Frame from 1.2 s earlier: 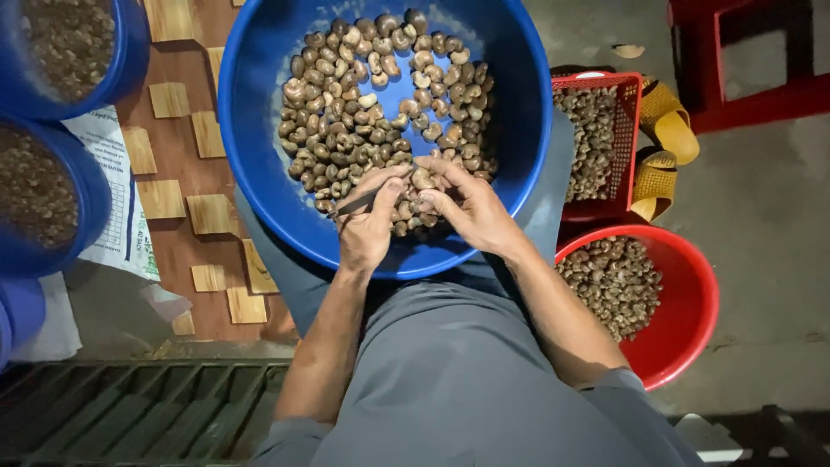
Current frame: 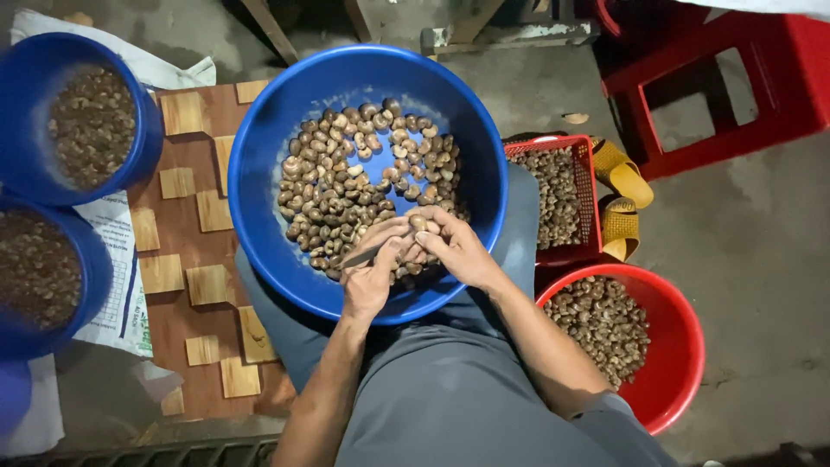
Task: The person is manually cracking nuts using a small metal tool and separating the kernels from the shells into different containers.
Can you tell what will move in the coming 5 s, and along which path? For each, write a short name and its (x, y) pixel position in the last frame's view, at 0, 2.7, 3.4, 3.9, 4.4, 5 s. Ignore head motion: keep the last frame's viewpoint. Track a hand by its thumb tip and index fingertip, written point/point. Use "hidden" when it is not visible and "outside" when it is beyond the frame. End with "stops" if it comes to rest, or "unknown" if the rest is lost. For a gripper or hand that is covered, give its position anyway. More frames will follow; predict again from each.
handful of cashew nuts: hidden hidden hidden hidden (404, 222) (417, 235)
left hand: (398, 238)/(404, 228) (402, 252)/(408, 247) (383, 242)/(392, 236) (383, 243)/(391, 237) (377, 239)/(387, 230) (396, 246)/(408, 237)

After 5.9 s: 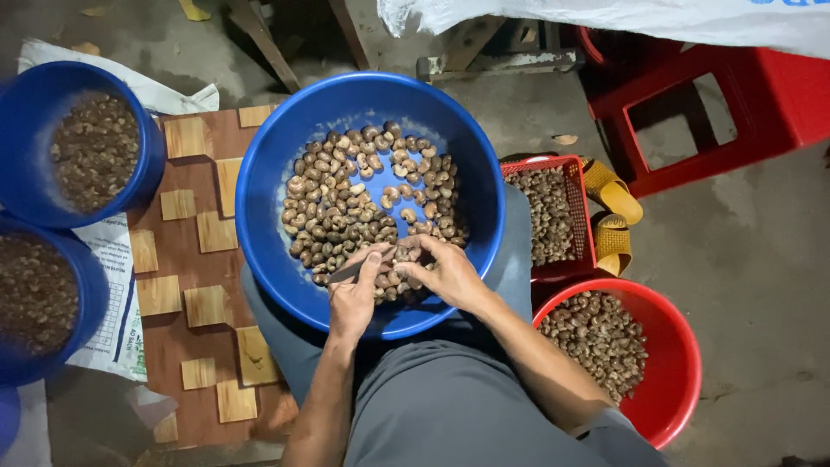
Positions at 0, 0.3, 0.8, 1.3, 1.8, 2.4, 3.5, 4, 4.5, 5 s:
handful of cashew nuts: (409, 252) (411, 251) (411, 253) (412, 247) (412, 245) (410, 247) (412, 248) (413, 246) (412, 244) (482, 247)
right hand: (399, 272)/(400, 248) (401, 269)/(403, 246) (396, 275)/(405, 253) (398, 267)/(410, 252) (400, 263)/(402, 239) (402, 264)/(401, 241) (403, 265)/(404, 241) (398, 269)/(408, 243) (400, 270)/(409, 246) (468, 250)/(485, 235)

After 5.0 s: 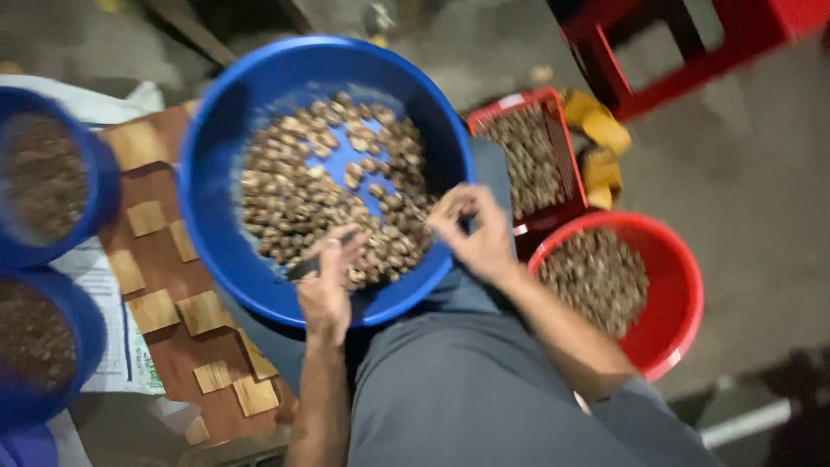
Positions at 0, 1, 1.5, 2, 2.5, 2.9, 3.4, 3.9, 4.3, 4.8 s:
small metal knife: (311, 265) (304, 264) (292, 266) (304, 262) (324, 253) (326, 257) (313, 258) stops
handful of cashew nuts: hidden hidden hidden (366, 202) (372, 223) (370, 228) stops
left hand: (332, 241)/(342, 234) (326, 243)/(334, 230) (312, 248)/(323, 236) (322, 239)/(331, 225) (344, 228)/(350, 215) (355, 232)/(360, 225) (342, 239)/(352, 229) (349, 244)/(359, 241) (340, 244)/(352, 231) (341, 243)/(348, 231)
right hand: (434, 219)/(449, 199) (389, 155)/(391, 142) (353, 170)/(350, 169) (368, 205)/(363, 187) (367, 238)/(360, 216) (367, 247)/(357, 218) stops

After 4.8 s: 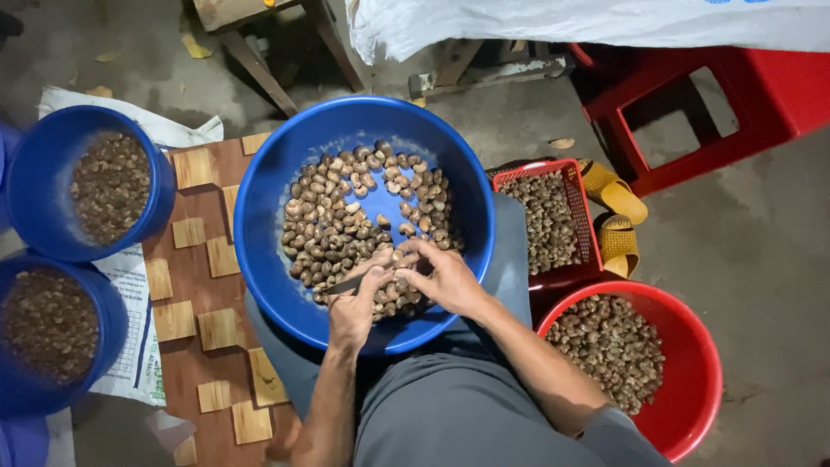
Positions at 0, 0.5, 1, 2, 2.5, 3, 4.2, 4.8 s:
small metal knife: (351, 283) (354, 279) (360, 279) (357, 266) (352, 267) (337, 273) (357, 276) (360, 275)
handful of cashew nuts: (406, 259) (414, 259) (422, 255) (577, 258) hidden hidden hidden hidden
left hand: (379, 268)/(387, 258) (386, 264)/(394, 255) (390, 263)/(398, 251) (375, 255)/(379, 246) (374, 249)/(383, 241) (360, 261)/(364, 251) (389, 257)/(393, 246) (391, 260)/(397, 250)
right hand: (403, 279)/(399, 250) (405, 275)/(402, 248) (410, 265)/(405, 252) (576, 248)/(576, 243) (555, 238)/(561, 225) (421, 234)/(419, 235) (405, 268)/(403, 240) (401, 270)/(404, 239)

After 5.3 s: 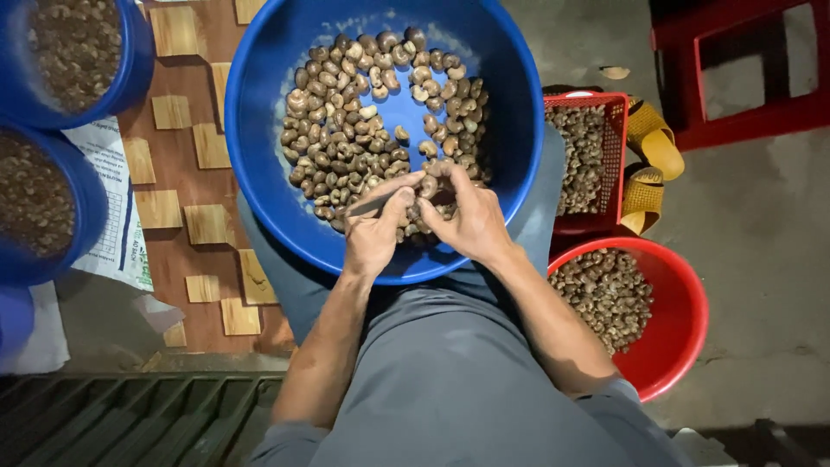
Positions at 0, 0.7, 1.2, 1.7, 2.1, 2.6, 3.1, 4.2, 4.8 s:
small metal knife: (373, 204) (370, 208) (370, 201) (363, 195) (335, 200) (344, 202) (369, 205) stops
handful of cashew nuts: (433, 185) (441, 184) (562, 200) hidden hidden hidden hidden hidden hidden
handful of cashew nuts: hidden hidden hidden hidden hidden (409, 182) (434, 179) stops
left hand: (410, 190)/(417, 178) (413, 195)/(421, 183) (411, 190)/(414, 182) (390, 181)/(397, 172) (361, 184)/(370, 172) (373, 186)/(382, 176) (400, 187)/(409, 172) (410, 194)/(420, 182) (407, 192)/(413, 179)
right hand: (424, 205)/(433, 172) (439, 189)/(427, 166) (559, 186)/(558, 176) (611, 245)/(620, 236) (414, 170)/(405, 157) (403, 190)/(406, 183) (423, 187)/(429, 167) stops

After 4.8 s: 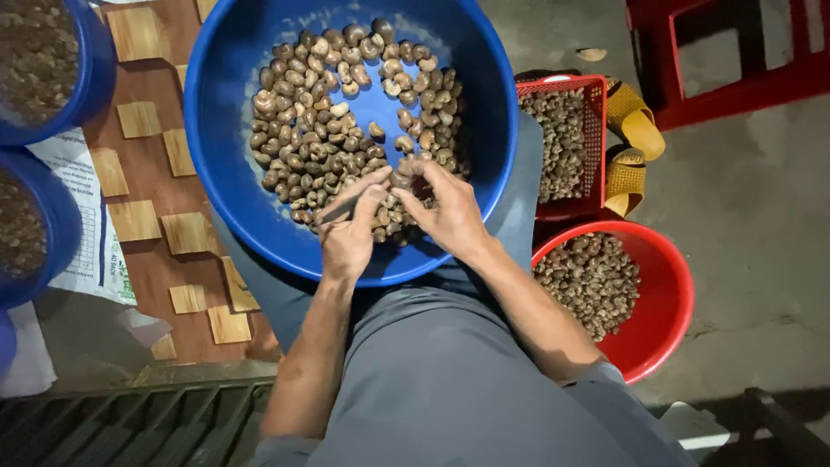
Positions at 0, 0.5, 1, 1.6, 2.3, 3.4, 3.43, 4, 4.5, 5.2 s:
small metal knife: (345, 210) (348, 211) (349, 213) (351, 195) (329, 203) (336, 207) (335, 207) (344, 211) (335, 205) (344, 213)
left hand: (381, 190)/(386, 176) (384, 190)/(390, 175) (388, 191)/(396, 176) (384, 184)/(393, 174) (358, 188)/(366, 178) (374, 191)/(383, 176) (371, 190)/(380, 175) (387, 193)/(392, 178) (376, 187)/(385, 174) (385, 191)/(393, 174)
right hand: (399, 190)/(401, 166) (406, 188)/(402, 165) (415, 187)/(405, 163) (577, 239)/(584, 240) (417, 195)/(409, 183) (402, 190)/(386, 158) (402, 190)/(387, 159) (401, 197)/(396, 165) (409, 188)/(401, 158) (422, 182)/(405, 157)

